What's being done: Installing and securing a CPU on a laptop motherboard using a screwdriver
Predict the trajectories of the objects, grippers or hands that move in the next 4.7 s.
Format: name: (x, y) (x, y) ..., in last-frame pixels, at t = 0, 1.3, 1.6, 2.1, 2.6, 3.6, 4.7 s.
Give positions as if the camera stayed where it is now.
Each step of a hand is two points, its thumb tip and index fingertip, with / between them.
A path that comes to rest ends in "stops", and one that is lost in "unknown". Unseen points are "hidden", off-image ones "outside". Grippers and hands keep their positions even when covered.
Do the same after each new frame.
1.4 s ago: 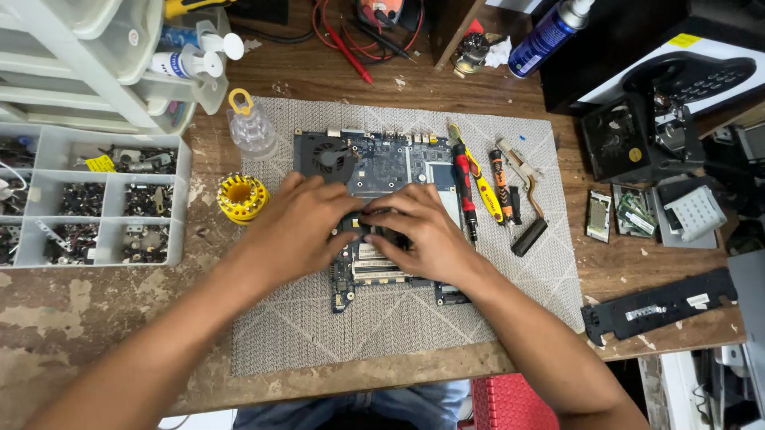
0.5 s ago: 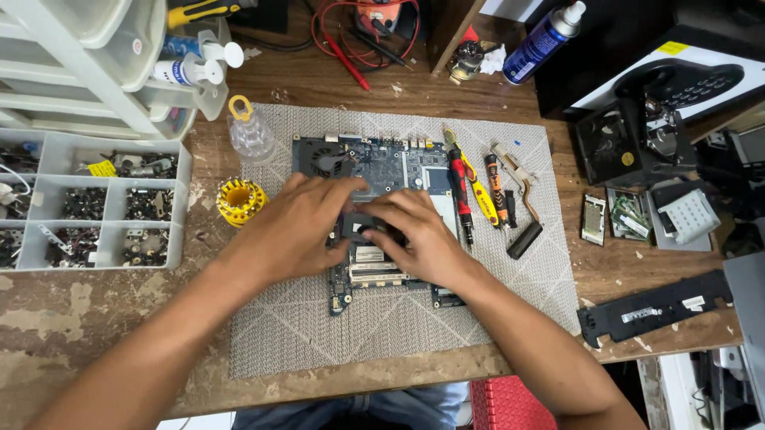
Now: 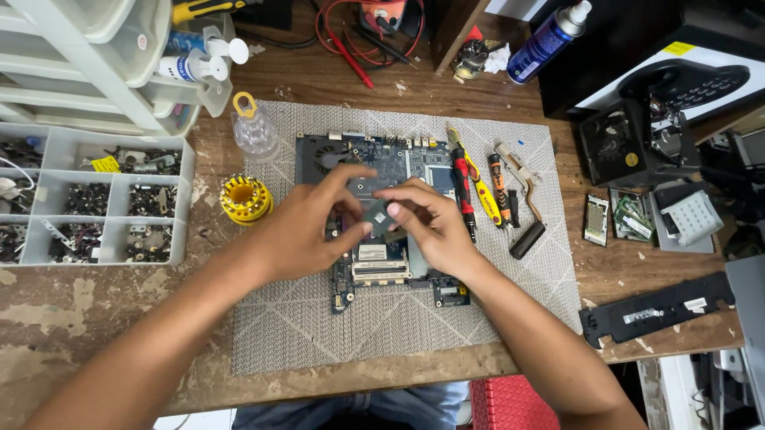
square green CPU chip: (379, 216) (357, 224) (356, 224) (355, 226) (372, 220) (356, 225) (356, 224)
left hand: (360, 233)/(377, 175) (339, 241)/(347, 222) (337, 238)/(345, 226) (345, 243)/(345, 216) (352, 231)/(377, 192) (344, 220)/(353, 199) (343, 242)/(350, 216)
right hand: (391, 210)/(376, 199) (386, 234)/(373, 223) (386, 235)/(366, 233) (378, 239)/(362, 229) (389, 224)/(376, 204) (366, 245)/(363, 213) (377, 238)/(368, 230)

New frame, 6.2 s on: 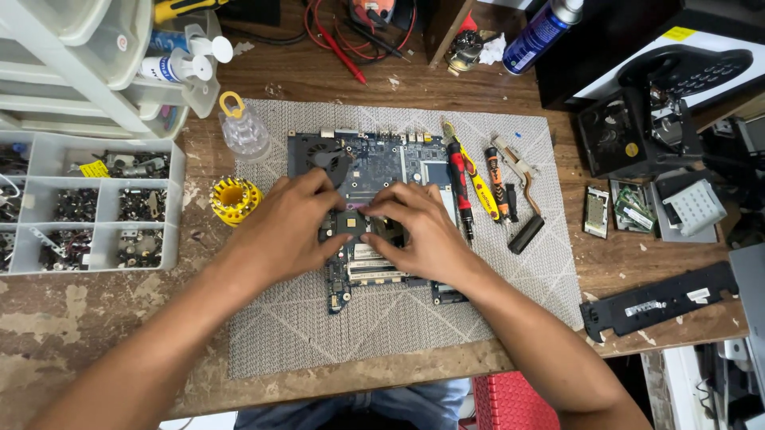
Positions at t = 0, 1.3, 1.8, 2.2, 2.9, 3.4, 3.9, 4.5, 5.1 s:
left hand: (335, 242)/(339, 211) (342, 242)/(346, 206) (340, 230)/(358, 207) (362, 245)/(367, 183) (351, 232)/(356, 200) (348, 242)/(347, 210) (338, 249)/(342, 195) (338, 245)/(335, 217) (340, 246)/(338, 212)
right hand: (369, 241)/(365, 220) (369, 243)/(363, 215) (378, 229)/(374, 211) (383, 218)/(376, 190) (384, 218)/(369, 191) (380, 230)/(367, 197) (370, 243)/(365, 214) stops

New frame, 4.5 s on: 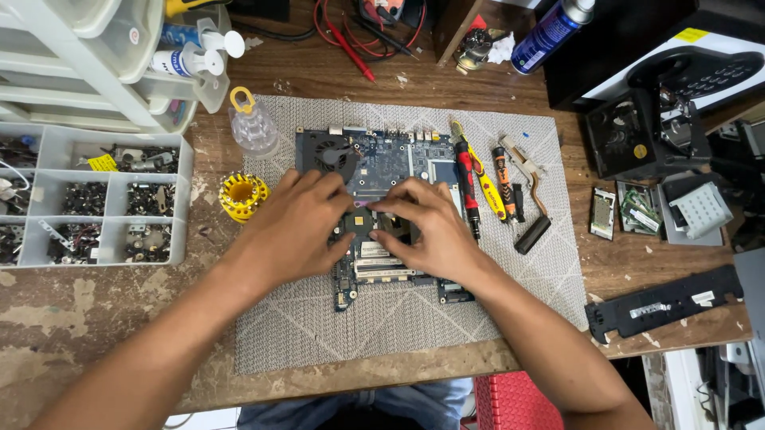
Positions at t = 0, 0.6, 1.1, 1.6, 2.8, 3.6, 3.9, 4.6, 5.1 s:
square green CPU chip: (359, 221) (358, 222) (359, 217) (359, 196) (357, 211) (358, 212) (358, 212) (358, 222) (358, 222)
left hand: (345, 243)/(342, 214) (346, 243)/(345, 209) (350, 246)/(363, 186) (341, 212)/(345, 196) (339, 212)/(343, 191) (337, 211)/(343, 199) (338, 216)/(346, 199) (342, 241)/(347, 213) (342, 238)/(343, 218)
right hand: (377, 236)/(373, 214) (374, 240)/(368, 212) (371, 233)/(363, 204) (365, 218)/(372, 190) (375, 223)/(369, 194) (374, 226)/(369, 194) (375, 231)/(371, 201) (374, 239)/(368, 208) (373, 238)/(374, 214)

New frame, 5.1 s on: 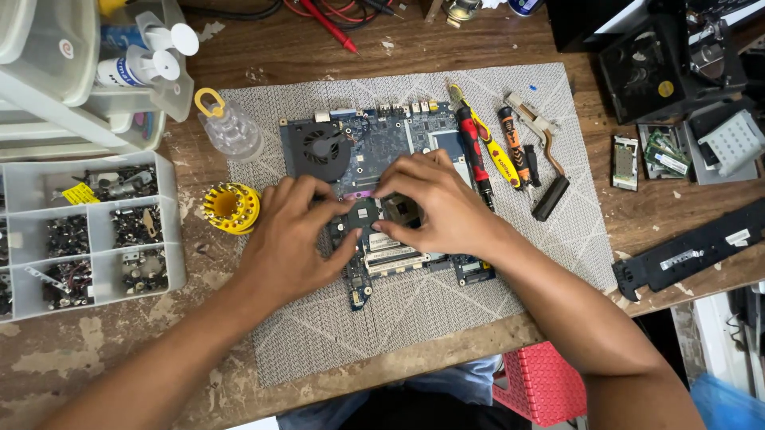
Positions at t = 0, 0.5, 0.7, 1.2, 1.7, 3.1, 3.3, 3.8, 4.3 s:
left hand: (348, 233)/(346, 211) (349, 234)/(347, 203) (350, 234)/(348, 203) (347, 234)/(347, 204) (350, 234)/(347, 207) (324, 241)/(346, 195) (328, 226)/(346, 202) (340, 220)/(343, 207) (344, 222)/(346, 205)
right hand: (381, 229)/(378, 203) (380, 230)/(375, 197) (380, 230)/(375, 196) (384, 210)/(367, 186) (377, 207)/(367, 199) (377, 229)/(365, 198) (377, 229)/(366, 200) (377, 229)/(368, 204) (375, 229)/(360, 201)

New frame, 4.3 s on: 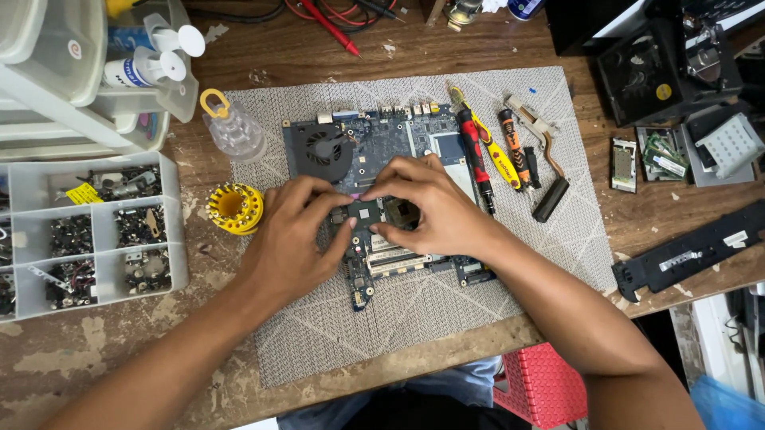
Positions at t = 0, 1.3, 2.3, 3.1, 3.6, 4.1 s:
left hand: (347, 223)/(348, 206) (341, 219)/(349, 202) (347, 235)/(349, 203) (348, 237)/(348, 211) (355, 236)/(351, 210) (354, 233)/(352, 212)
right hand: (377, 230)/(363, 201) (371, 234)/(357, 195) (383, 231)/(370, 200) (394, 218)/(375, 199) (392, 233)/(373, 201) (386, 231)/(378, 211)

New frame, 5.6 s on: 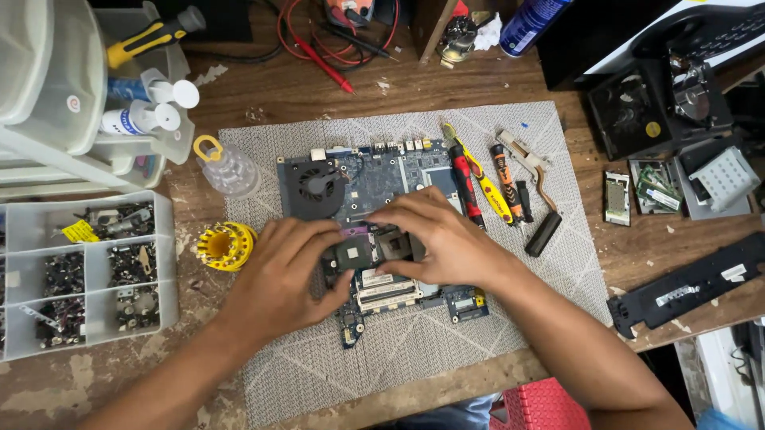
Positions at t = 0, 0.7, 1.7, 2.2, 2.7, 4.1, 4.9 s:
square green CPU chip: (353, 253) (357, 255) (342, 272) (364, 285) (364, 284) (355, 254) (353, 260)
red and black screwdriver: (466, 189) (466, 189) (470, 198) (440, 178) (384, 200) (399, 193) (369, 244)
left hand: (347, 275)/(344, 240) (352, 274)/(348, 240) (336, 295)/(327, 259) (357, 304)/(358, 274) (363, 303)/(354, 269) (346, 273)/(348, 245) (348, 272)/(340, 254)
right hand: (378, 270)/(369, 224) (495, 160)/(493, 149) (468, 214)/(473, 200) (433, 203)/(457, 125) (385, 216)/(391, 162) (390, 216)/(428, 140) (372, 267)/(364, 244)

